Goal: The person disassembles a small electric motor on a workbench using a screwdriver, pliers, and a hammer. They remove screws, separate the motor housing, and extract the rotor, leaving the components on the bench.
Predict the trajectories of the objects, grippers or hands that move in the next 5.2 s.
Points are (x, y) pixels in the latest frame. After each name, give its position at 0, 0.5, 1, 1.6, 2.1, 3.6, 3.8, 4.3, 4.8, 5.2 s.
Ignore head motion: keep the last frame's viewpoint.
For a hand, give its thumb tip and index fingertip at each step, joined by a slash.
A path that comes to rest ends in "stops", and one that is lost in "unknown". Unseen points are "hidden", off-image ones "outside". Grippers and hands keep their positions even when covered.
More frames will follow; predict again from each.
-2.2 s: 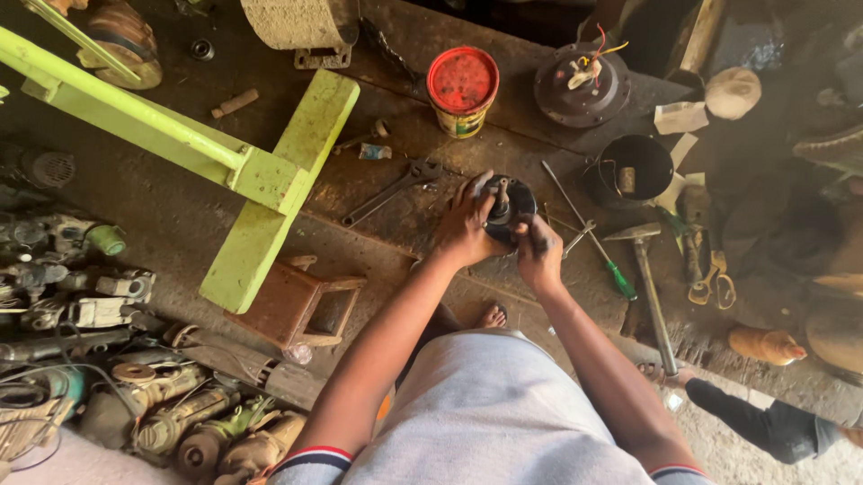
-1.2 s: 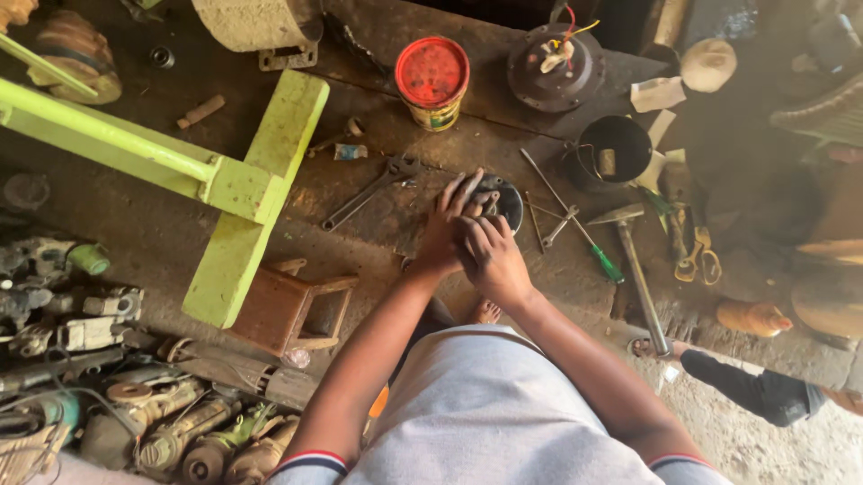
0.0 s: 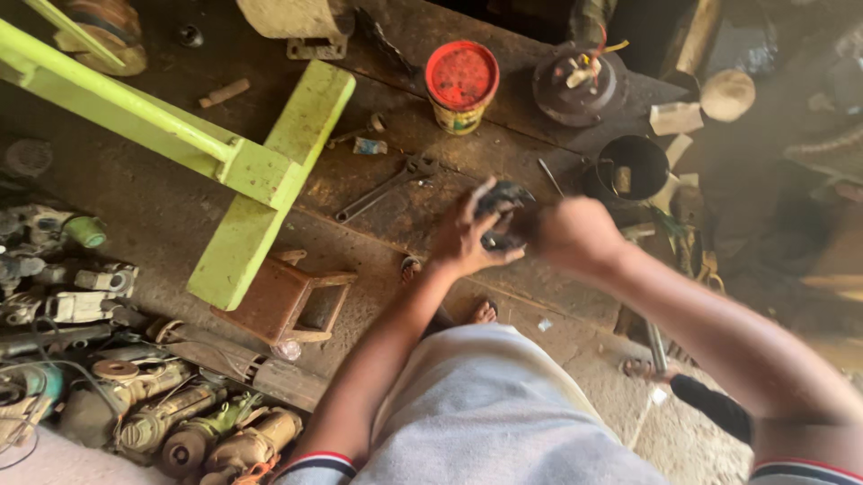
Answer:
red-handled pliers: hidden hidden hidden hidden (540, 24) (514, 280) (512, 272) (518, 261) (518, 268) (512, 258)
left hand: (517, 255)/(509, 202) (501, 206)/(502, 174) (518, 213)/(506, 200) (511, 212)/(520, 191) (508, 212)/(517, 202) (509, 196)/(504, 178) (513, 194)/(506, 178) (518, 190)/(514, 170) stops
right hand: (538, 231)/(524, 227) (551, 279)/(556, 273) (554, 272)/(561, 267) (560, 262)/(562, 259) (527, 40)/(553, 11) (511, 270)/(499, 266) (512, 259)/(501, 257) (514, 256)/(509, 263) (513, 262)/(510, 267) (504, 258)/(501, 259)

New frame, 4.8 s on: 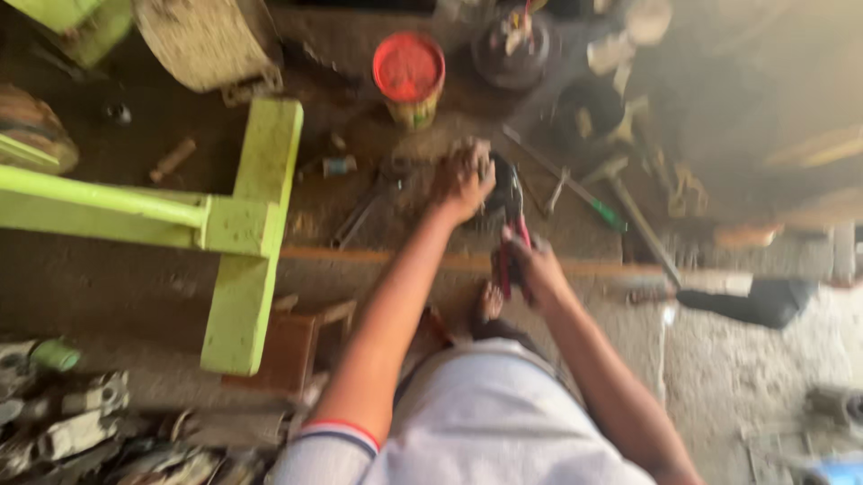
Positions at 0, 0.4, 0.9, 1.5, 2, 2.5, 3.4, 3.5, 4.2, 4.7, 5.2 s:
round motor end cover: (499, 181) (492, 178) (490, 181) (498, 181) (500, 181) (491, 180) (489, 174) (488, 173) (482, 171) (487, 169) (480, 172)
red-handled pliers: (516, 234) (508, 227) (504, 232) (511, 232) (639, 164) (590, 174) (559, 193) (556, 197) (521, 208) (525, 204) (593, 121)
left hand: (494, 161)/(488, 143) (488, 162)/(483, 146) (486, 165)/(484, 147) (490, 163)/(488, 140) (495, 172)/(493, 141) (487, 163)/(484, 147) (482, 152)/(478, 134) (479, 153)/(476, 138) (472, 151)/(465, 136) (482, 150)/(472, 132) (474, 152)/(463, 132)
right hand: (510, 230)/(508, 236) (501, 230)/(497, 232) (498, 233)/(497, 239) (505, 232)/(501, 236) (641, 143)/(623, 155) (575, 181)/(571, 190) (566, 202)/(546, 195) (561, 205)/(544, 197) (516, 212)/(504, 219) (514, 208)/(506, 217) (573, 146)/(568, 148)

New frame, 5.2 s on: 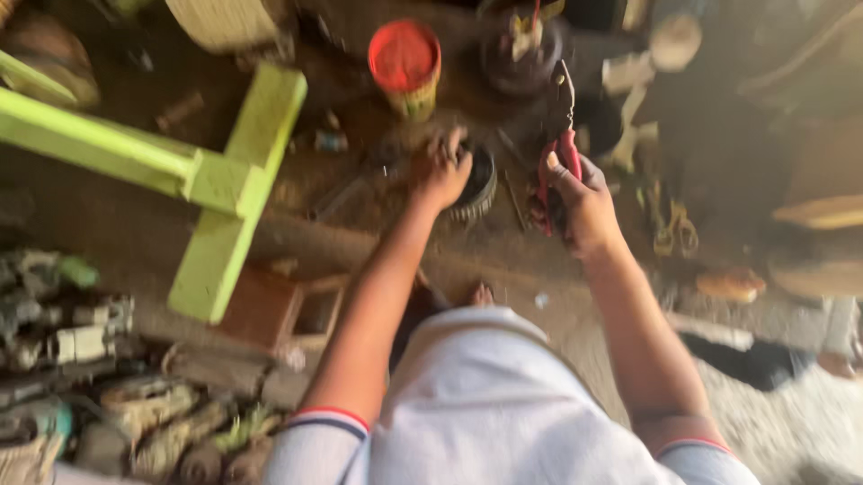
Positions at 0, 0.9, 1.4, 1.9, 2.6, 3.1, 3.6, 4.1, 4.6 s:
motor stator with copper windings: (467, 189) (464, 188) (458, 197) (457, 202) (439, 183) (428, 173) (433, 177) (433, 182) (426, 180)
round motor end cover: (473, 174) (469, 176) (462, 187) (461, 192) (458, 185) (456, 180) (455, 184) (456, 187) (449, 186)
rotor with shaft and black end cap: hidden hidden hidden hidden (491, 218) (494, 204) (486, 193) stops
red-handled pliers: (564, 141) (527, 215) stops
metal hammer: (613, 246) (613, 246) (613, 246) (613, 246) (607, 229) (609, 235) (617, 239) (542, 263) (524, 260)
left hand: (470, 152)/(464, 130) (458, 156)/(459, 136) (465, 173)/(469, 146) (449, 186)/(455, 191) (490, 223)/(484, 200) (481, 212)/(489, 172) (469, 177)/(461, 149) (462, 178)/(461, 153) (460, 175)/(458, 149)
right hand: (548, 163)/(545, 164) (529, 237)/(538, 212) (516, 239)/(529, 219) (491, 245)/(504, 208) (600, 248)/(616, 228) (606, 258)/(621, 237) (618, 256)/(620, 243) (562, 267)/(567, 256) (540, 263)/(531, 280)

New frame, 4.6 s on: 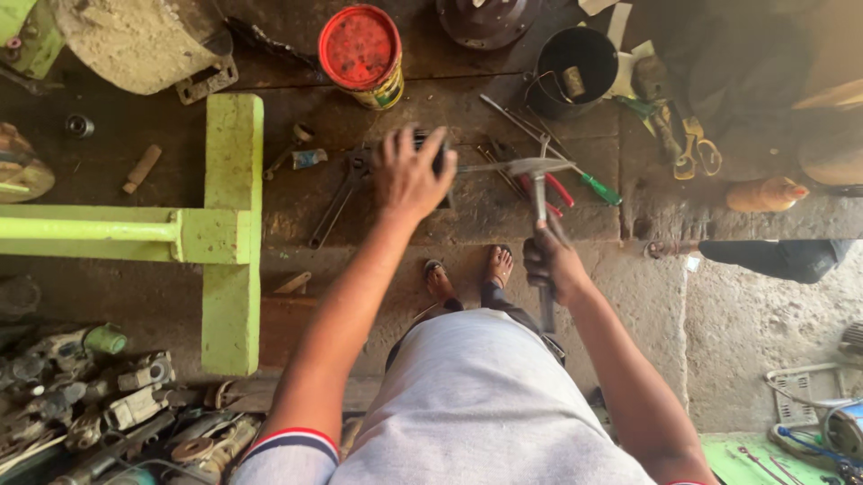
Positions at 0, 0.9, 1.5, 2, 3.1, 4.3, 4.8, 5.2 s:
motor stator with copper windings: (418, 168) (414, 167) (407, 169) (398, 168) (385, 170) (383, 170) (382, 163) (384, 163)
round motor end cover: (444, 168) (442, 166) (436, 169) (428, 167) (415, 168) (418, 168) (431, 162) (500, 151)
rotor with shaft and black end cap: (479, 168) (474, 170) (471, 169) (458, 168) hidden (361, 169) stops
metal hammer: (542, 226) (648, 208) (590, 214) (634, 207) (505, 214) (625, 189) stops
left hand: (452, 154)/(443, 127) (452, 153)/(438, 127) (443, 156)/(430, 129) (436, 156)/(422, 129) (421, 154)/(405, 131) (362, 159)/(351, 137) (356, 150)/(348, 129) (354, 153)/(344, 132)
right hand: (557, 219)/(552, 239) (647, 207)/(637, 204) (592, 209)/(581, 213) (634, 196)/(619, 205) (510, 214)/(514, 209) (482, 222)/(501, 147) (440, 203)/(426, 125) (494, 190)/(512, 114)

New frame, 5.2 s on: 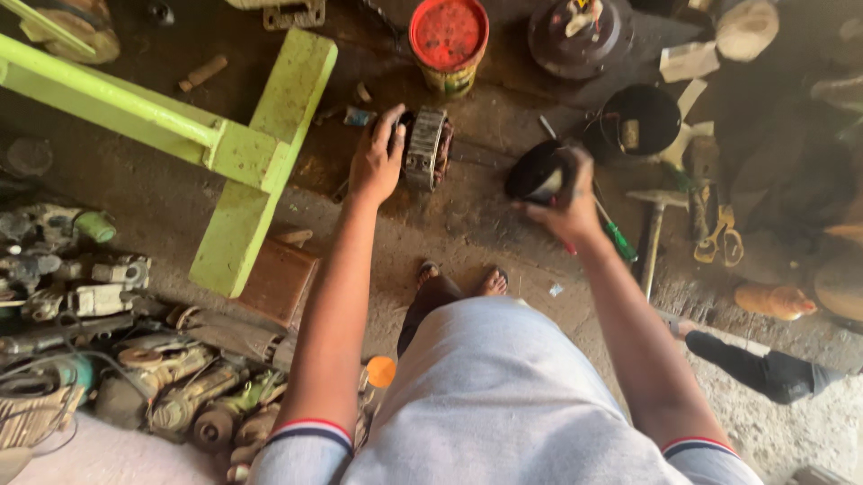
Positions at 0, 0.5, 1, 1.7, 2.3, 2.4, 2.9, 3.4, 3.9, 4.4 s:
motor stator with copper windings: (427, 148) (427, 150) (422, 160) (437, 155) (434, 167) stops
rotor with shaft and black end cap: (402, 140) (399, 143) (396, 159) (412, 175) (410, 185) (413, 180) (444, 158) (413, 142) (388, 122) (458, 171)
left hand: (402, 130)/(400, 107) (399, 140)/(399, 110) (427, 214)/(391, 129) (442, 203)/(399, 145) (442, 210)/(397, 151) (441, 213)/(404, 143) (452, 221)/(485, 130) (425, 197)/(433, 105) (354, 137)/(359, 56) (435, 200)/(444, 108)
right hand: (519, 211)/(561, 146) (464, 212)/(483, 134) (439, 207)/(431, 127) (448, 209)/(437, 131) (441, 214)/(446, 142) (439, 217)/(454, 145) (461, 242)/(494, 165) (474, 241)/(502, 194) (474, 230)/(494, 183) (525, 251)/(549, 200)

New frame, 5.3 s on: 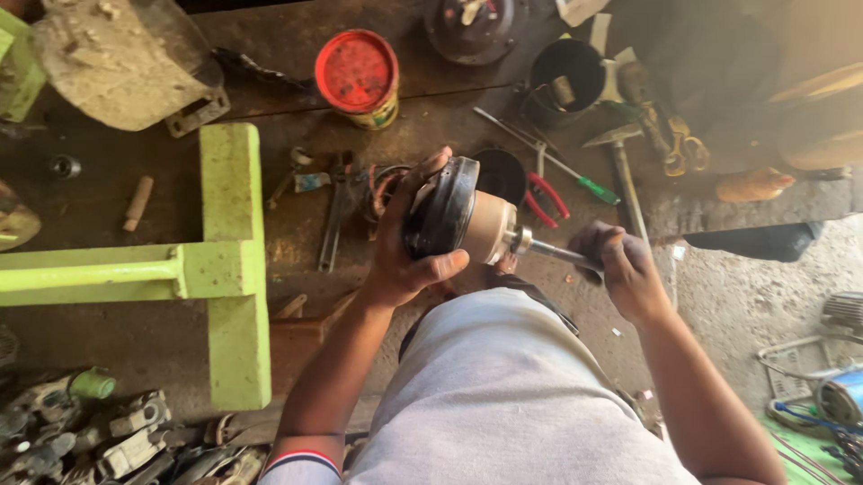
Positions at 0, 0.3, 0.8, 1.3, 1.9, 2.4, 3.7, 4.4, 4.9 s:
round motor end cover: (499, 175) (499, 175) (499, 175) (499, 175) (627, 145) (762, 31) (711, 60) stops
rotor with shaft and black end cap: (479, 224) (523, 213) (625, 158) (667, 75) (671, 81) stops
long thin motor bolts: hidden hidden hidden hidden hidden hidden (487, 201) (558, 85) hidden
left hand: (461, 258)/(438, 158) (500, 219)/(490, 155) (501, 212)/(490, 184) (491, 217)/(488, 208) (593, 207)/(609, 196) (526, 203)/(525, 175) (479, 198)/(482, 187) (543, 106)/(526, 84) (337, 229)/(317, 210)
right hand: (605, 236)/(576, 257) (586, 248)/(586, 226) (666, 150)/(672, 158) (713, 34)/(717, 27) (685, 171)/(600, 145) (697, 82)/outside (548, 151)/(547, 144) (591, 131)/(601, 117) (531, 194)/(518, 166)

